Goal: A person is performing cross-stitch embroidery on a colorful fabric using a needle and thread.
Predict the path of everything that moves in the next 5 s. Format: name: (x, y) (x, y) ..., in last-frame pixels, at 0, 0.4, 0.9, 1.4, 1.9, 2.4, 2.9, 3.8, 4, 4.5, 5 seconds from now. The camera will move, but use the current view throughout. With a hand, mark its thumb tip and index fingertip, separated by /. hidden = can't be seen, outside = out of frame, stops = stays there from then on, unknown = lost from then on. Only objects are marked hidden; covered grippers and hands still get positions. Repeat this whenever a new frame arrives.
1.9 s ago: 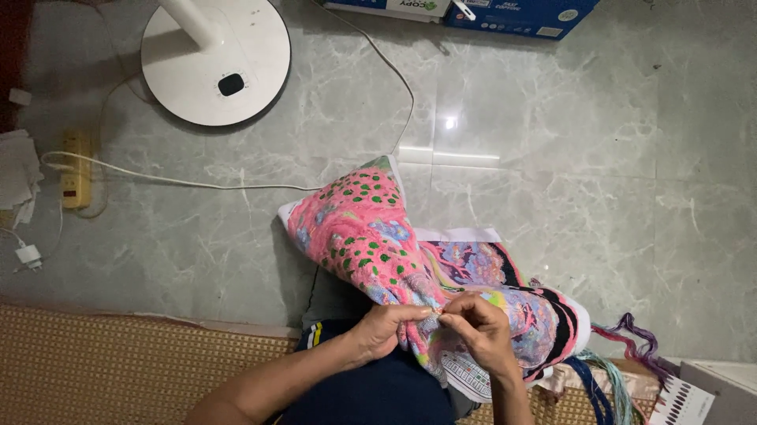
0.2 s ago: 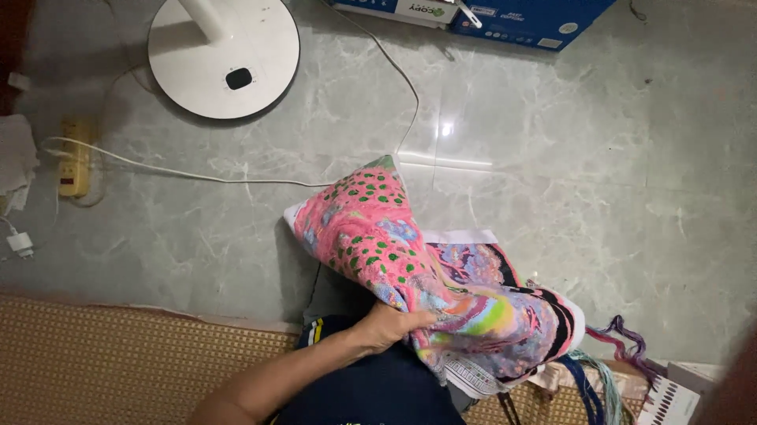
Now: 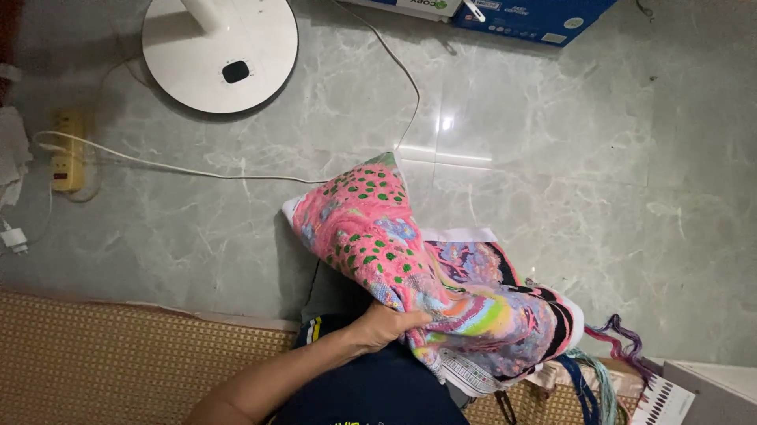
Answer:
needle with pale thread: hidden (443, 305) (484, 257) (525, 250) (440, 310) stops
right hand: (711, 187)/(708, 171) (445, 309)/(434, 282) (482, 256)/(486, 256) (520, 254)/(534, 251) (445, 324)/(448, 310) (448, 325)/(445, 308) (447, 323)/(444, 308) (441, 316)/(442, 311) (440, 318)/(441, 314) (442, 313)/(448, 309) (443, 314)/(447, 302)

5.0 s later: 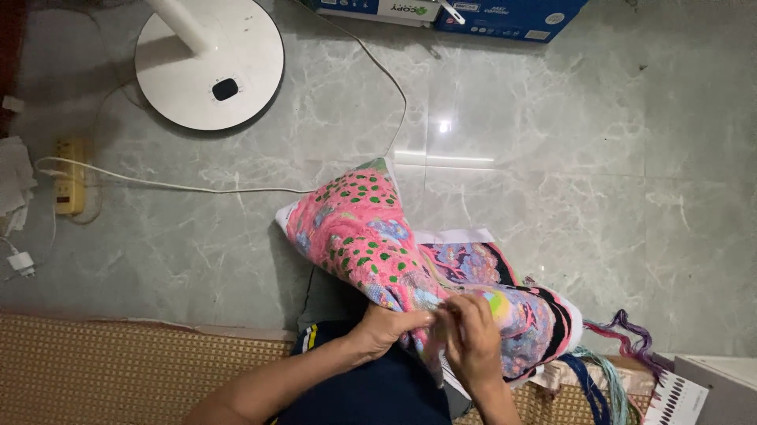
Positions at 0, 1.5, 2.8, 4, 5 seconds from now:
needle with pale thread: (438, 308) hidden (467, 311) (441, 310) (439, 305)

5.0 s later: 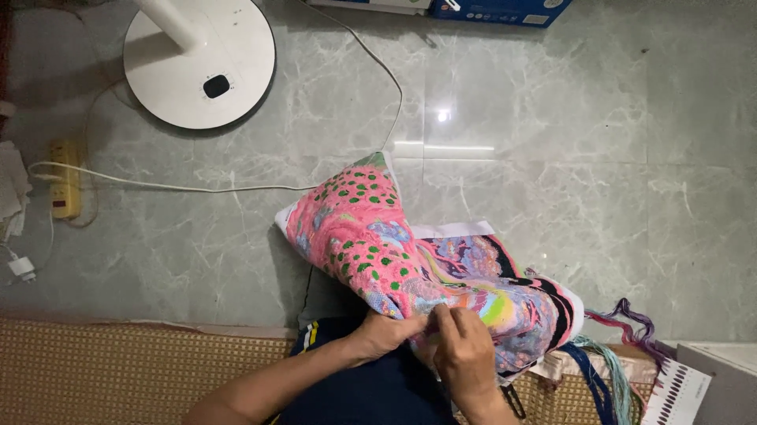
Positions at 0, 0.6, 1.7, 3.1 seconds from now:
left hand: (422, 322)/(424, 308) (421, 309)/(424, 288) (419, 313)/(425, 307) (420, 318)/(425, 295)
right hand: (433, 331)/(439, 303) (445, 315)/(440, 303) (440, 316)/(439, 308) (445, 307)/(449, 310)

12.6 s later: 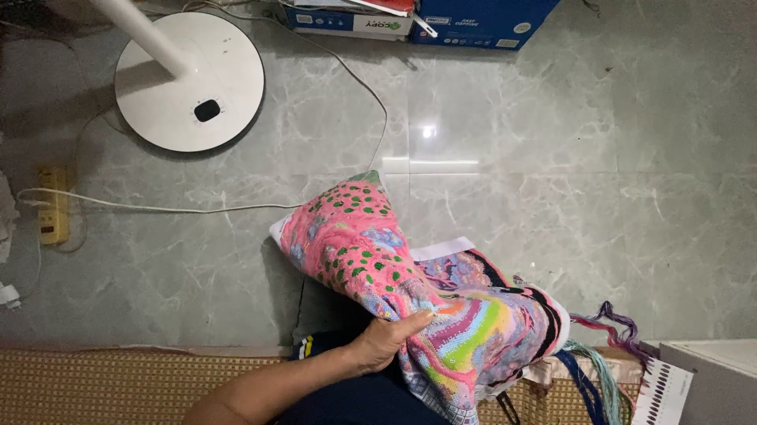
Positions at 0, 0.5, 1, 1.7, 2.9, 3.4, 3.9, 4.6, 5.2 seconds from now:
needle with pale thread: hidden hidden (491, 371) (444, 312) hidden (447, 320) (445, 320) (443, 324) (440, 323)
left hand: (426, 319)/(436, 315) (432, 329)/(442, 318) (428, 327)/(437, 318) (435, 330)/(439, 331) (423, 318)/(438, 317) (432, 333)/(441, 323) (432, 342)/(443, 332) (427, 330)/(436, 331) (427, 329)/(436, 327)

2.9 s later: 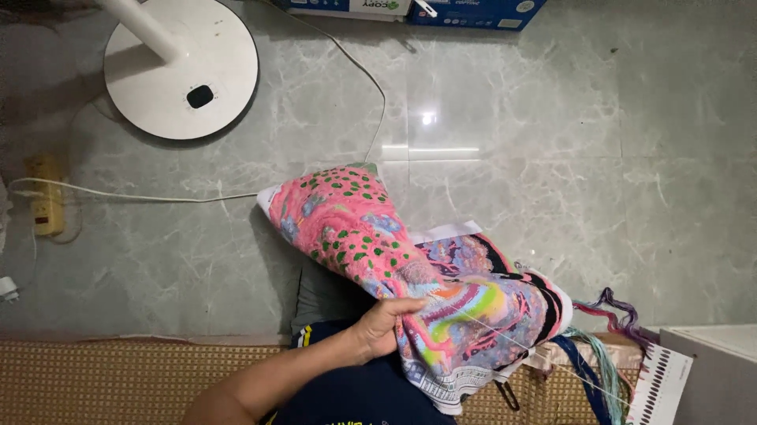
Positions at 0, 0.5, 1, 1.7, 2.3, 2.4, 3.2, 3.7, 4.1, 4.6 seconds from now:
left hand: (421, 306)/(437, 305) (431, 321)/(440, 311) (431, 330)/(442, 320) (426, 318)/(435, 319) (426, 318)/(435, 316) (425, 319)/(434, 318) (424, 318)/(430, 301) (419, 320)/(431, 318) stops

